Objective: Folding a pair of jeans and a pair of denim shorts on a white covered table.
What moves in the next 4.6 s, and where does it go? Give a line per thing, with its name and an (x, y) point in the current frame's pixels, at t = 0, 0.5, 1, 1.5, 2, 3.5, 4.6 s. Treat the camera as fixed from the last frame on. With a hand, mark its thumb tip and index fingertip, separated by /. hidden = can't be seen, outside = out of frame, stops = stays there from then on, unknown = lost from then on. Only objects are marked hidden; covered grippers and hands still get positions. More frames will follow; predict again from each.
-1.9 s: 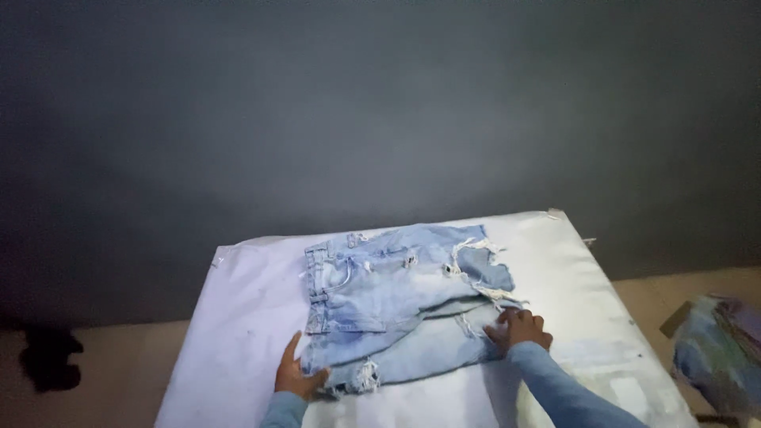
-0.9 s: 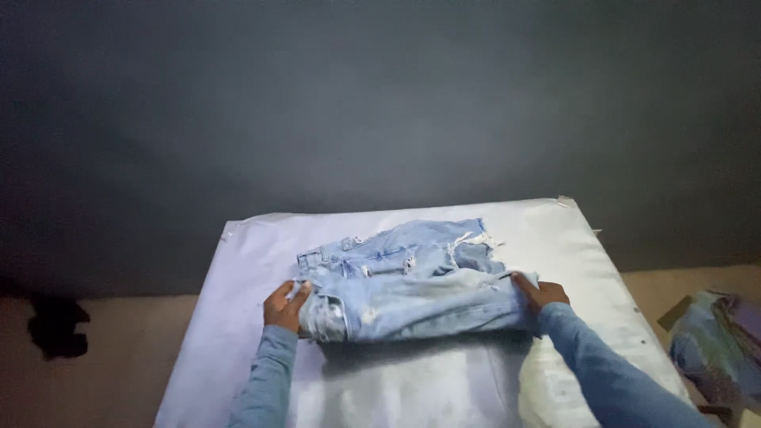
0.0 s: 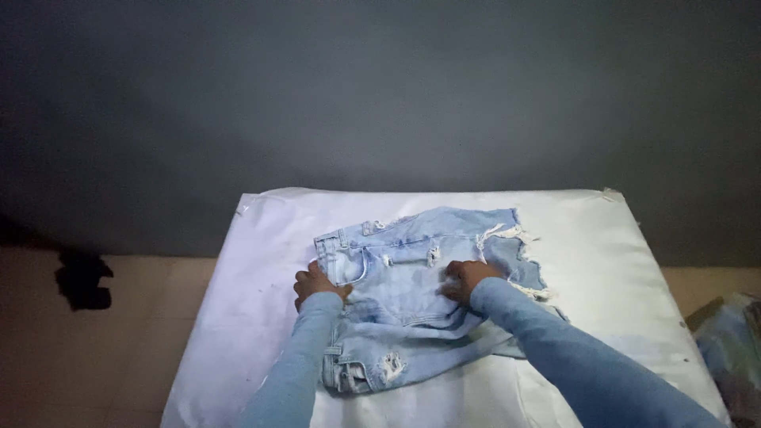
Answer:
light blue ripped denim shorts: (416, 300) (411, 304) (414, 294) (433, 283) (429, 292) (429, 295) (437, 299)
left hand: (351, 290)/(318, 267) (324, 229)/(314, 214) (328, 250)/(313, 251) (334, 292)/(320, 278) (344, 330)/(315, 325) (444, 382)/(436, 358) (444, 400)/(438, 374)
right hand: (442, 290)/(450, 272) (439, 263)/(435, 242) (433, 237)/(435, 213) (383, 289)/(381, 266) (458, 329)/(454, 294) (551, 368)/(572, 328) (553, 400)/(537, 383)

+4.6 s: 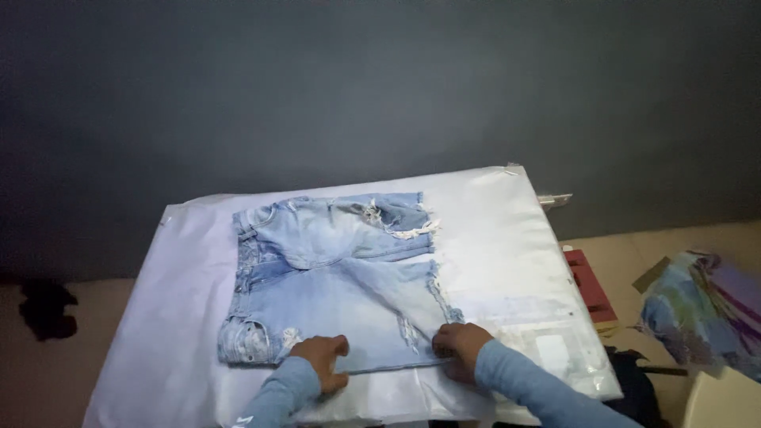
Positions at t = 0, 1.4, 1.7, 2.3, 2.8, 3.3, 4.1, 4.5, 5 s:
light blue ripped denim shorts: (339, 281) (366, 274) (369, 283) (361, 276) (363, 264) (364, 266) (373, 265) (338, 261) (342, 257)
left hand: (345, 373)/(344, 351) (405, 189)/(406, 182) (414, 194)/(415, 196) (399, 173)/(402, 173) (416, 188)/(428, 175) (415, 185)/(421, 183) (407, 214)/(410, 188) (389, 265)/(378, 240) (395, 266)/(381, 247)
right hand: (451, 359)/(439, 346) (430, 249)/(437, 246) (426, 252)/(438, 250) (437, 242)/(447, 236) (435, 239)/(447, 236) (435, 245)/(447, 243) (431, 235)/(445, 217) (384, 243)/(382, 221) (370, 207)/(370, 195)

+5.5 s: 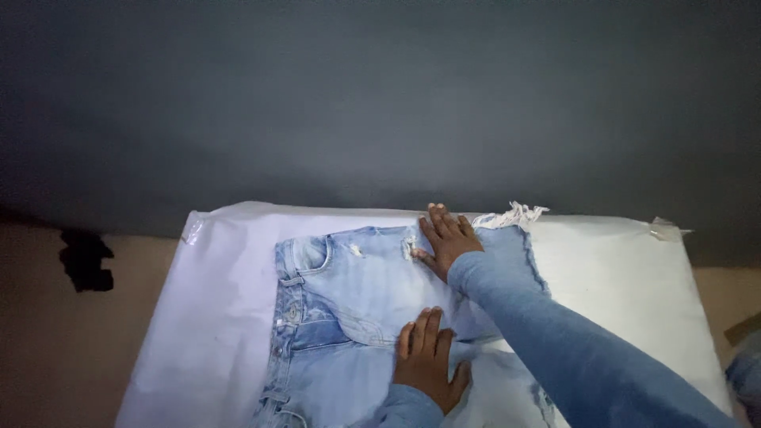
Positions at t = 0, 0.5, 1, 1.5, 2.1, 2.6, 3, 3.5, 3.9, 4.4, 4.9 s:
light blue ripped denim shorts: (392, 333) (396, 326) (413, 349) (414, 347) (435, 327) (421, 318) (415, 331) (416, 330) (422, 333) (425, 329) (429, 329)
left hand: (465, 367)/(445, 332) (437, 385)/(414, 338) (341, 408)/(301, 372) (288, 397)/(283, 391) (313, 331)/(301, 310) (349, 327)/(342, 313) (381, 327)/(374, 320) (378, 332)/(373, 329) (369, 333)/(366, 327) (359, 327)/(358, 327) (311, 327)/(307, 326)
right hand: (415, 253)/(419, 220) (415, 321)/(418, 280) (435, 423)/(438, 366) outside/(384, 412) (371, 335)/(369, 306) (387, 306)/(393, 305) (387, 317)/(389, 310) (379, 332)/(382, 314) (389, 333)/(386, 315) (393, 328)/(387, 311) (389, 328)/(383, 309)

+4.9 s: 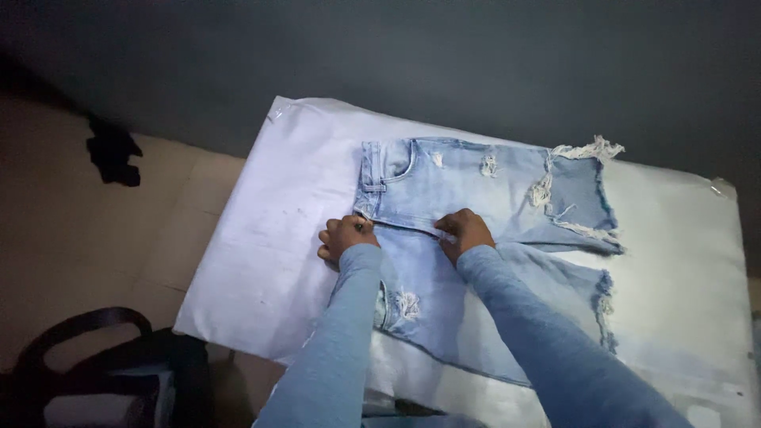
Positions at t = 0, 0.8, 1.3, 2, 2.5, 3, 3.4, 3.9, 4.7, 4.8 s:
left hand: (369, 229)/(365, 228) (362, 227)/(359, 221) (368, 225)/(363, 220) (367, 223)/(364, 220) (367, 217)/(363, 213) (366, 228)/(362, 219) (368, 234)/(360, 223) stops
right hand: (444, 241)/(439, 225) (367, 223)/(369, 209) (367, 220)/(371, 214) (374, 220)/(379, 215) (385, 215)/(380, 220) (376, 234)/(380, 228) (376, 237)/(381, 231) (380, 236)/(378, 229) (385, 232)/(388, 227) (384, 234)/(386, 229)

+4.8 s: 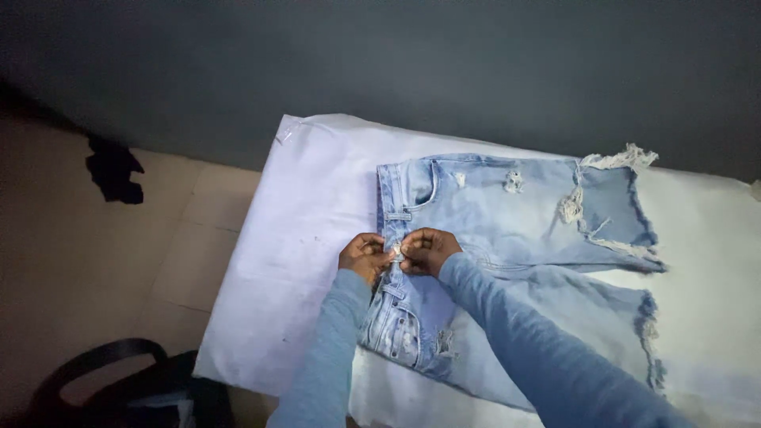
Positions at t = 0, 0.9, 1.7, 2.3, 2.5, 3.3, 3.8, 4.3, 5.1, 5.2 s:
left hand: (390, 254)/(381, 240) (391, 256)/(378, 240) (394, 252)/(393, 239) (391, 262)/(391, 245) (388, 257)/(384, 245) (381, 255)/(369, 242) (377, 296)/(359, 279) (390, 304)/(370, 283) (575, 265)/(569, 248) (575, 251)/(570, 235)
right hand: (405, 249)/(406, 244) (406, 254)/(408, 248) (409, 259)/(414, 252) (402, 262)/(406, 255) (396, 259)/(403, 255) (411, 319)/(412, 276) (507, 342)/(521, 294) (602, 359)/(626, 321) (617, 244)/(620, 231) (616, 228)/(619, 212)

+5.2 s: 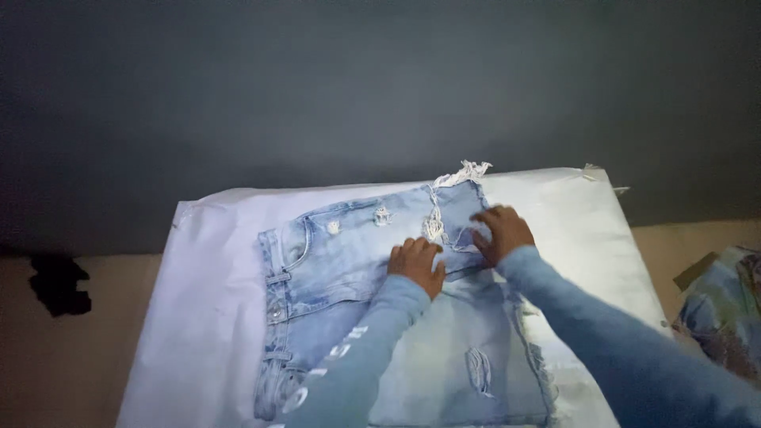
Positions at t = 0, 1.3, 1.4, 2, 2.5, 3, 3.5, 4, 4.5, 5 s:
light blue ripped denim shorts: (398, 303) (394, 310) (392, 316) (397, 349) (401, 356) (388, 355) (390, 347) (400, 343) (398, 348) (396, 341)
left hand: (441, 265)/(437, 251) (397, 238)/(383, 230) (404, 254)/(388, 244) (410, 391)/(393, 370) (372, 426)/(368, 402) (276, 331)/(234, 319) (279, 287)/(273, 294) (289, 295)/(291, 290) (291, 324)/(278, 292) (287, 328)/(274, 299)
right hand: (475, 235)/(475, 220) (491, 227)/(478, 209) (500, 242)/(486, 223) (522, 360)/(505, 348) (536, 390)/(517, 375) (506, 394)/(498, 374) (411, 284)/(411, 283) (411, 285)/(423, 286) (405, 294)/(418, 294) (418, 260)/(427, 259)

